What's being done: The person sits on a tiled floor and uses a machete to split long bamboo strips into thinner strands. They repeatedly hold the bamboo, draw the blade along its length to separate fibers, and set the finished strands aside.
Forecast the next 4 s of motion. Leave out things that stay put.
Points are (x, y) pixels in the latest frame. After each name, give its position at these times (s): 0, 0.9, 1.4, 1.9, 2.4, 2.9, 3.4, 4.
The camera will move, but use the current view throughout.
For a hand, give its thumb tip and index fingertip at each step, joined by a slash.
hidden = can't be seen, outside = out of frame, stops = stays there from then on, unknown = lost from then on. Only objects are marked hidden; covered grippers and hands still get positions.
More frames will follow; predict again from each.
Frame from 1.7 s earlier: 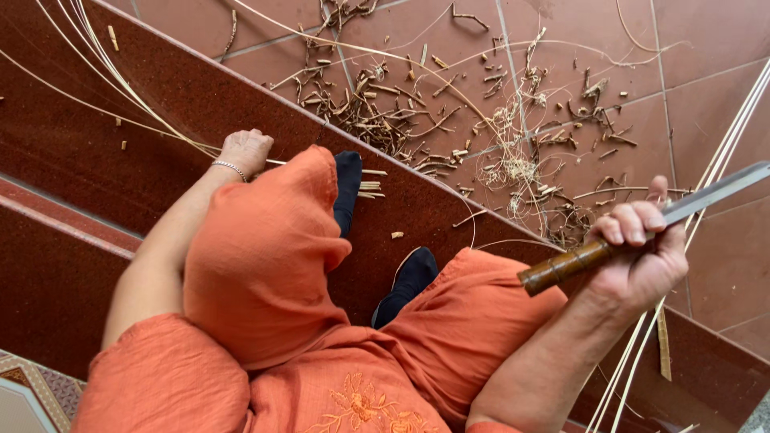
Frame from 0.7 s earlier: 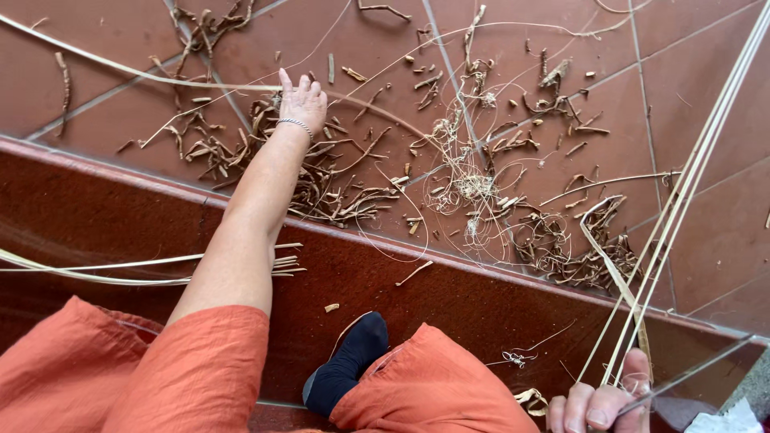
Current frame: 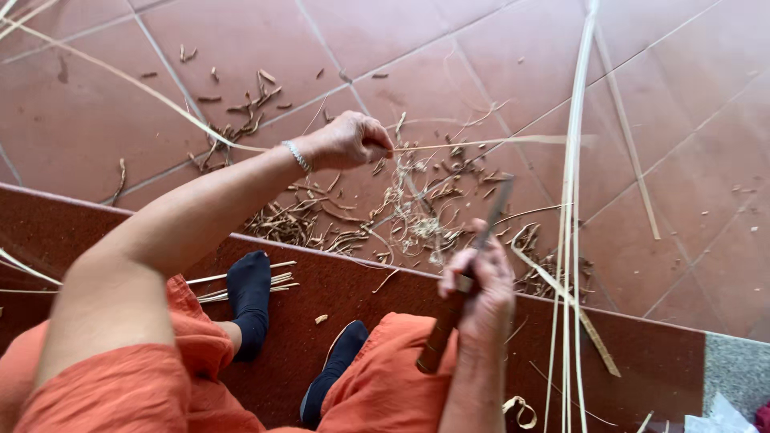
machete with wooden handle: (467, 274) (582, 305) (488, 245) (501, 236) (512, 235) (456, 239) (533, 226) (485, 221)
long flat bamboo strip: (361, 149) (336, 242) (356, 238) (389, 209) (399, 204) (387, 208) (463, 210) (495, 212)
left hand: (385, 158)/(389, 155) (319, 228)/(322, 233) (378, 202)/(378, 217) (347, 201)/(353, 201) (332, 195)/(336, 208) (353, 205)/(358, 207) (304, 209)/(302, 218) (324, 180)/(329, 203)
right hand: (480, 252)/(477, 227) (643, 271)/(649, 231) (501, 226)/(490, 198) (511, 220)/(501, 185) (530, 216)/(534, 183) (467, 216)/(457, 188) (553, 204)/(556, 173) (485, 199)/(482, 188)

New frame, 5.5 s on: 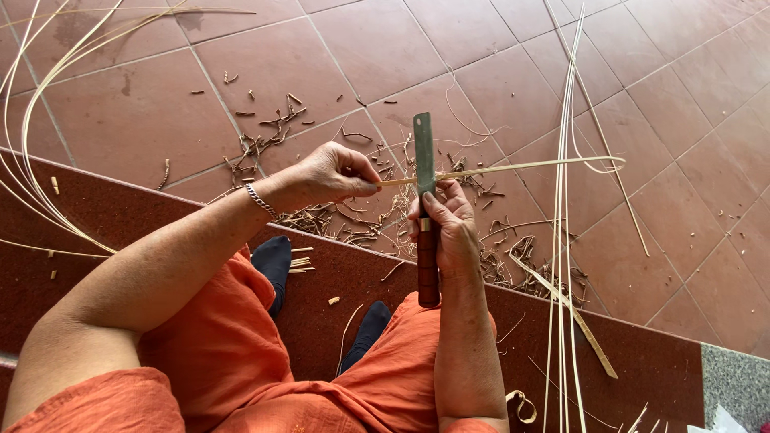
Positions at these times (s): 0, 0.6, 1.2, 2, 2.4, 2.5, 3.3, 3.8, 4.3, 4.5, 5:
machete with wooden handle: (426, 209) (393, 216) (437, 205) (465, 200) (391, 204) (389, 204) (431, 200) (449, 199) (426, 208) stops
long flat bamboo strip: (517, 166) (524, 174) (509, 171) (480, 172) (423, 171) (421, 173) (388, 174) (371, 166) (340, 169) (341, 169) (304, 169)
left hand: (375, 190)/(379, 189) (372, 181)/(372, 187) (356, 179)/(357, 185) (325, 166)/(326, 173) (374, 182)/(374, 179) (377, 183)/(376, 181) (355, 179)/(356, 181) (331, 168)/(331, 172) (361, 175)/(364, 172) stops
right hand: (428, 193)/(430, 181) (398, 200)/(400, 184) (441, 189)/(444, 177) (469, 183)/(471, 179) (397, 186)/(405, 179) (390, 190)/(397, 182) (436, 183)/(437, 178) (458, 183)/(458, 171) (430, 188)/(437, 171) (432, 189)/(441, 168) (436, 190)/(439, 168)

